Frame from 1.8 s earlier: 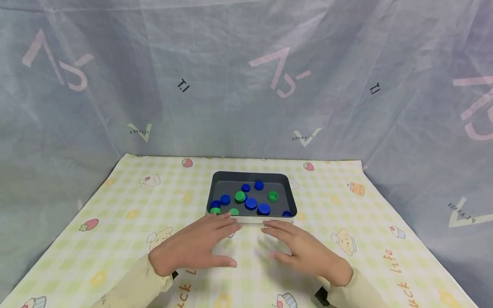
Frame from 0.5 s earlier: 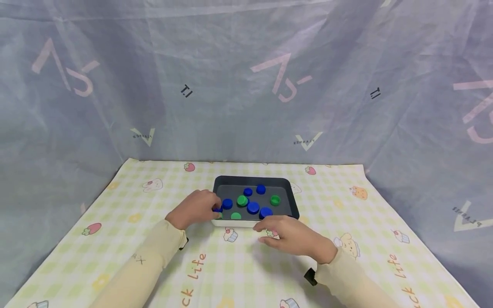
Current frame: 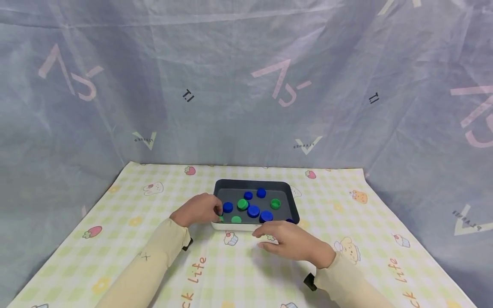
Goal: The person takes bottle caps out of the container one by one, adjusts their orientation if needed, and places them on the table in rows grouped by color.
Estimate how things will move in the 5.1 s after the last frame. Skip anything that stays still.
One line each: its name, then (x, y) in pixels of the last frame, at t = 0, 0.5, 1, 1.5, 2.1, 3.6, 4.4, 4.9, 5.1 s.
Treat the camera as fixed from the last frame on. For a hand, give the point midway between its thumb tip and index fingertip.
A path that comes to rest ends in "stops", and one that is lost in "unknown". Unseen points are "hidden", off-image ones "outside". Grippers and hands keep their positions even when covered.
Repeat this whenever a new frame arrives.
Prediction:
green bottle cap: (220, 218) (219, 212) (224, 198) (221, 205) (234, 209) (235, 241) (220, 249) stops
left hand: (220, 221) (222, 215) (229, 200) (235, 206) (240, 210) (227, 203) (223, 206) stops
right hand: (256, 241) (257, 241) (257, 243) (257, 246) (255, 242) (232, 246) (215, 255) stops

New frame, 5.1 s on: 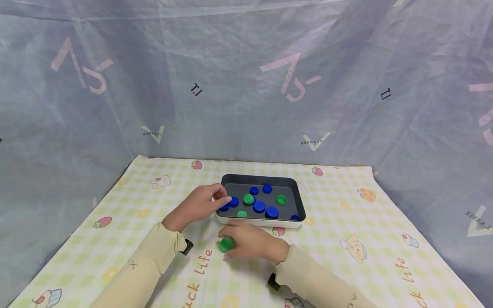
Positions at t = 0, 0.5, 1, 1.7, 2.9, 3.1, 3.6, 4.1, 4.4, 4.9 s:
blue bottle cap: (225, 208) (225, 208) (225, 208) hidden (228, 190) (229, 189) (243, 204) (247, 225) (246, 228) (232, 250)
left hand: (229, 201) (227, 196) (232, 204) (230, 205) (232, 197) (234, 194) (250, 209) (250, 231) (250, 232) (233, 202)
right hand: (222, 249) (249, 235) (252, 235) (252, 237) (249, 239) (249, 236) (252, 216) (247, 230) (245, 235) (229, 255)

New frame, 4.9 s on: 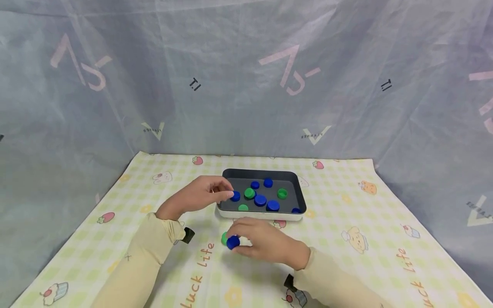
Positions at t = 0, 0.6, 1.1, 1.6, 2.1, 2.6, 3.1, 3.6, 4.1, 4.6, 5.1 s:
blue bottle cap: (233, 243) (229, 264) (227, 266) stops
green bottle cap: (243, 208) (243, 208) (243, 208) (243, 208) (243, 208) (243, 208) (241, 198) (238, 187) (236, 175) (232, 185) (229, 184)
left hand: (233, 196) (236, 201) (235, 204) (233, 200) (237, 200) (242, 204) (246, 211) (245, 209) (237, 179) (237, 188) (239, 189)
right hand: (230, 248) (224, 270) (223, 273) (229, 266) (242, 253) (240, 251) (240, 252) (240, 253) (242, 249) (247, 245) (248, 244)

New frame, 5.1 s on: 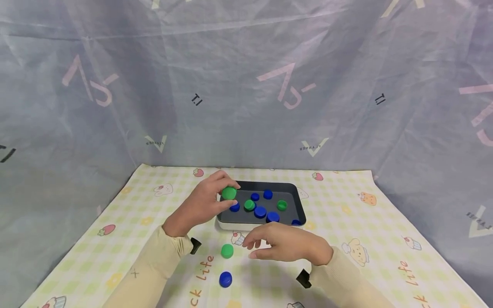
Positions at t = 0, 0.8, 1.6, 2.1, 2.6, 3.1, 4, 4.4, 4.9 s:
green bottle cap: (229, 193) (236, 199) (248, 209) (251, 216) (246, 236) (245, 245) (247, 247) stops
left hand: (239, 198) (241, 195) (251, 214) (251, 217) (239, 207) (239, 208) (238, 209) (236, 202) (240, 206)
right hand: (247, 254) (247, 251) (256, 209) (252, 216) (243, 238) (242, 247) (245, 246) (248, 238) (249, 237)

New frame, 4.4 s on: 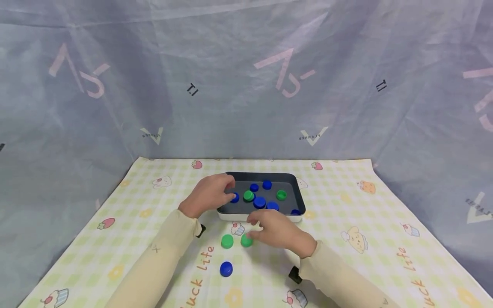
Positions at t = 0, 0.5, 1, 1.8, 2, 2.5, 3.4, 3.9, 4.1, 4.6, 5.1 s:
blue bottle cap: (235, 198) (235, 198) (239, 197) (237, 181) (232, 186) (227, 176) (249, 196) (252, 204) (252, 208) (245, 246) (244, 263)
left hand: (235, 194) (239, 198) (239, 198) (242, 185) (239, 188) (237, 181) (256, 201) (258, 209) (254, 206) (239, 210) (240, 212)
right hand: (247, 230) (248, 229) (248, 229) (253, 216) (251, 217) (249, 220) (256, 199) (254, 202) (251, 207) (244, 250) (243, 270)

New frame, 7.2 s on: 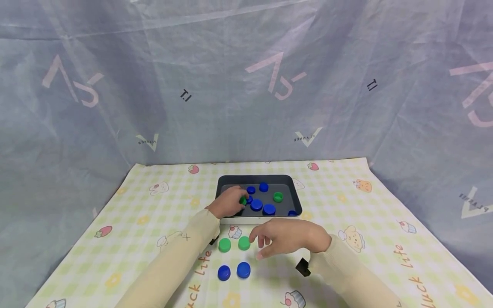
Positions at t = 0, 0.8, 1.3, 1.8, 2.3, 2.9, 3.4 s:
green bottle cap: (243, 201) (236, 188) (234, 193) (259, 222) (284, 259) (278, 253) (260, 238)
left hand: (248, 203) (245, 191) (243, 198) (248, 213) (248, 220) (245, 220) (242, 216)
right hand: (254, 252) (253, 255) (251, 252) (261, 250) (274, 252) (282, 255) (260, 241)

